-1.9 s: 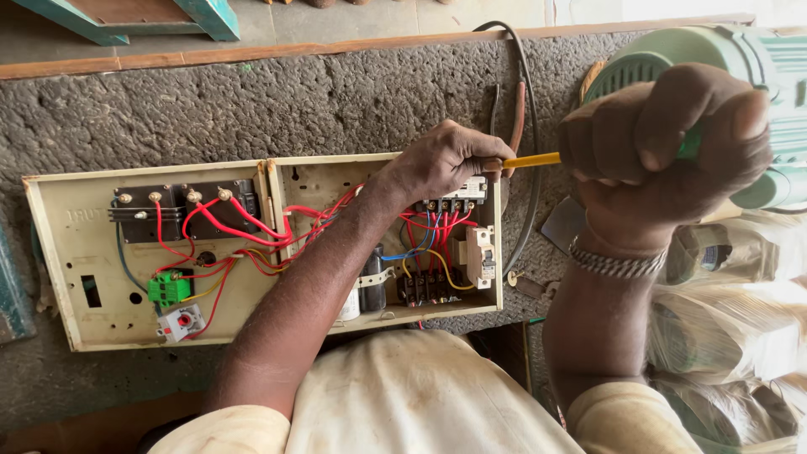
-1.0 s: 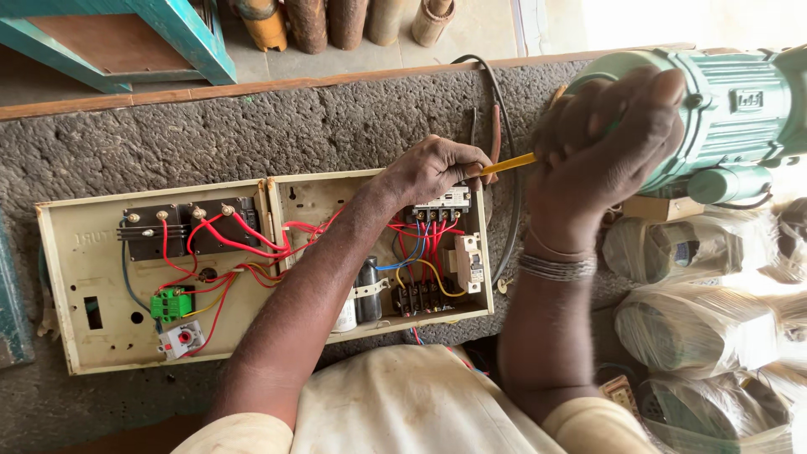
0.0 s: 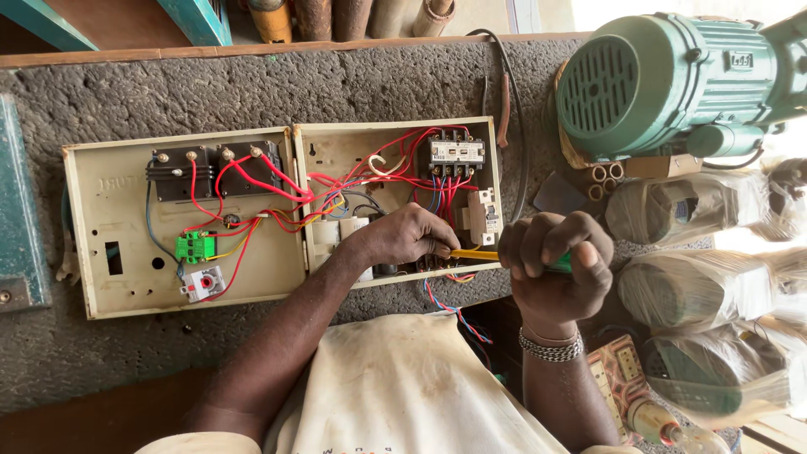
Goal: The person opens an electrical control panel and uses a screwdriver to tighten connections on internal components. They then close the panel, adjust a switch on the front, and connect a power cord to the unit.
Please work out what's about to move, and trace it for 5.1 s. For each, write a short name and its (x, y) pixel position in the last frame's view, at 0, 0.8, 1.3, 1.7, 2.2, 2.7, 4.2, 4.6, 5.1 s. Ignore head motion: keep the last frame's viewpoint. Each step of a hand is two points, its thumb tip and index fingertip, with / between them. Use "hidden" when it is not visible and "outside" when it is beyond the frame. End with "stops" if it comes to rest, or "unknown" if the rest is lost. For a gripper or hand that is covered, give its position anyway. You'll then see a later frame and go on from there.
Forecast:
green-handled screwdriver with yellow shaft: (502, 257) (493, 271) (484, 265) (465, 268) (496, 267) (501, 261) (496, 263) (503, 257) (506, 255)
right hand: (592, 249)/(555, 260) (581, 291)/(537, 287) (545, 323)/(535, 311) (538, 299)/(499, 298) (602, 294)/(539, 283) (598, 270)/(547, 272) (584, 290)/(536, 283) (596, 273)/(546, 268) (602, 268)/(567, 261)

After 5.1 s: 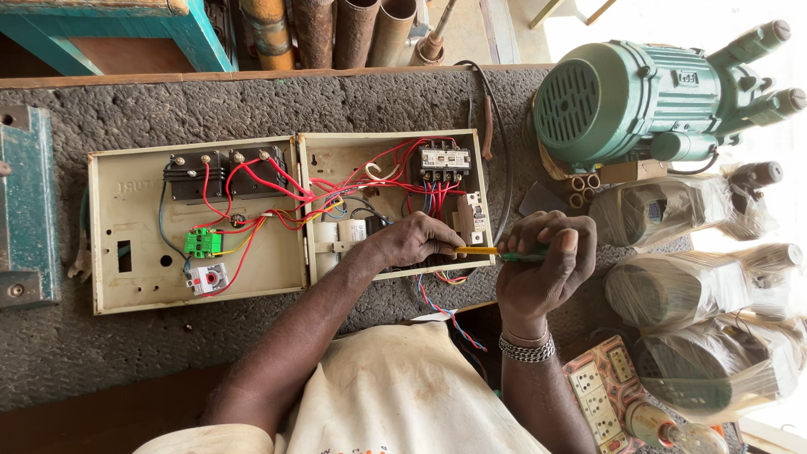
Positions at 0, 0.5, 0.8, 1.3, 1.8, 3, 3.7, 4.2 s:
left hand: (449, 253)/(465, 246) (446, 251)/(466, 248) (447, 254)/(464, 248) (452, 252)/(471, 247) (453, 248)/(472, 242) (453, 252)/(470, 245) (447, 253)/(465, 248) (462, 243)/(485, 239)
right hand: (577, 237)/(548, 239) (555, 261)/(527, 270) (573, 246)/(527, 266) (607, 239)/(554, 242) (579, 241)/(536, 243) (551, 235)/(527, 246) (558, 261)/(512, 262) (623, 235)/(557, 240)

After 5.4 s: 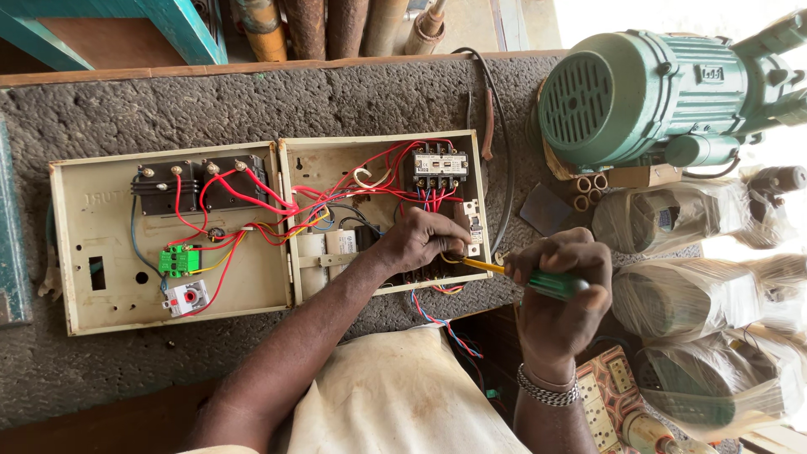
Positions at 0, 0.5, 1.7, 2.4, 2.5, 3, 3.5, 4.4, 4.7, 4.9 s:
green-handled screwdriver with yellow shaft: (508, 271) (494, 248) (580, 342) (528, 336) (527, 331) (528, 322) (524, 313) (619, 320) (548, 282) (539, 279)
left hand: (462, 248)/(471, 240) (448, 220)/(454, 216) (427, 234)/(418, 210) (438, 220)/(431, 230) (438, 231)/(433, 228) (439, 227)/(434, 230) (429, 217)/(425, 223) (496, 271)/(523, 260) (482, 269)/(498, 261) (480, 276)/(495, 264)
right hand: (602, 297)/(552, 266) (575, 270)/(546, 295) (481, 321)/(483, 276) (439, 309)/(448, 261) (437, 306)/(448, 260) (424, 290)/(457, 265) (417, 295)/(448, 248) (787, 397)/(728, 381) (672, 299)/(622, 290) (649, 293)/(608, 285)

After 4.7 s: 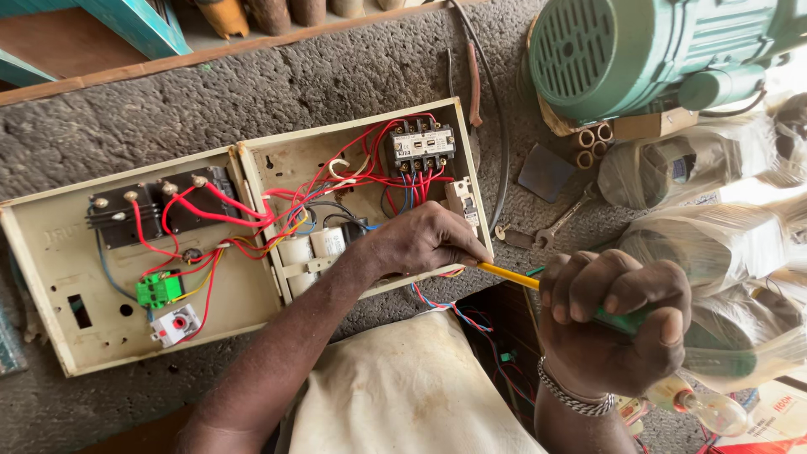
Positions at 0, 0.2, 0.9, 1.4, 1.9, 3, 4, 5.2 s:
green-handled screwdriver with yellow shaft: (542, 286) (533, 280) (514, 282) (515, 277) (493, 263) (502, 293) (485, 270) (504, 281)
left hand: (473, 266)/(490, 257) (472, 271)/(487, 258) (469, 269)/(482, 257) (465, 269)/(477, 259) (459, 255)/(468, 244) (374, 263)/(372, 244) (373, 256)/(372, 244) (530, 296)/(558, 235)
right hand: (680, 319)/(623, 304) (654, 308)/(607, 296) (597, 316)/(566, 320) (604, 308)/(564, 311) (580, 302)/(565, 315) (648, 351)/(562, 336) (565, 316)/(532, 317) (613, 326)/(539, 311)

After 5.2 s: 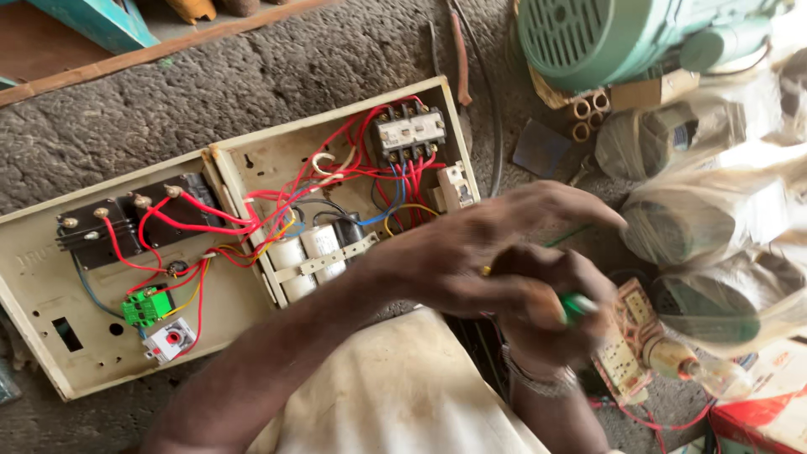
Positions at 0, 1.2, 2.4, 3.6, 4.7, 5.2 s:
green-handled screwdriver with yellow shaft: (514, 282) (509, 285) (540, 255) (530, 268) (496, 271) (494, 275)
left hand: (548, 315)/(578, 242) (485, 283)/(500, 269) (514, 265)/(534, 247) (503, 273)/(524, 258) (475, 273)/(494, 263) (479, 279)/(494, 263)
right hand: (638, 335)/(553, 313) (645, 325)/(556, 310) (711, 245)/(614, 257) (700, 283)/(601, 283) (581, 310)/(568, 309) (575, 327)/(563, 323)

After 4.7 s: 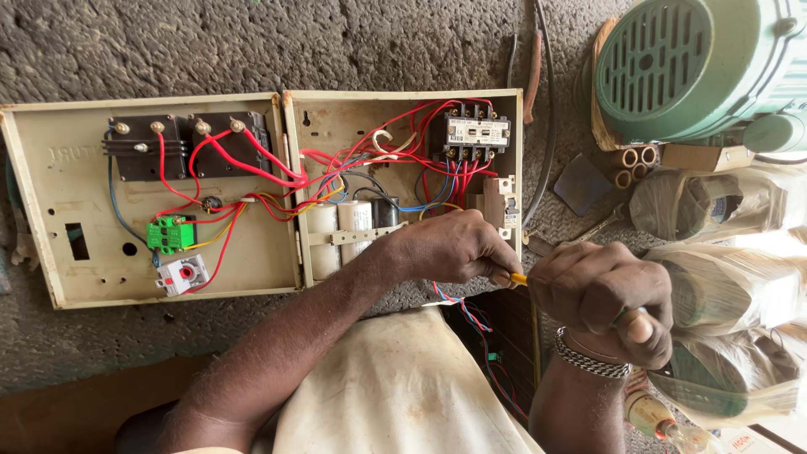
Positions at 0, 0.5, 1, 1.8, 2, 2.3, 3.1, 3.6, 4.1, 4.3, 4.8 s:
green-handled screwdriver with yellow shaft: (535, 284) (532, 287) (540, 285) (528, 293) (544, 293) (534, 294) (533, 305) (512, 298) (492, 293) (492, 300) (526, 306)
left hand: (501, 283)/(522, 278) (505, 290)/(523, 278) (568, 379)/(589, 244) (555, 334)/(601, 235) (505, 296)/(537, 279) (499, 296)/(528, 283) (483, 287)/(519, 288) (496, 302)/(526, 257) (633, 394)/(629, 367) (633, 401)/(625, 386) (544, 372)/(582, 254)
right hand: (645, 330)/(611, 331) (636, 346)/(604, 344) (653, 325)/(605, 327) (658, 338)/(566, 308) (726, 361)/(605, 323) (709, 359)/(598, 303) (657, 377)/(587, 315) (649, 362)/(577, 349) (616, 342)/(540, 335) (601, 345)/(527, 336) (608, 341)/(527, 330)

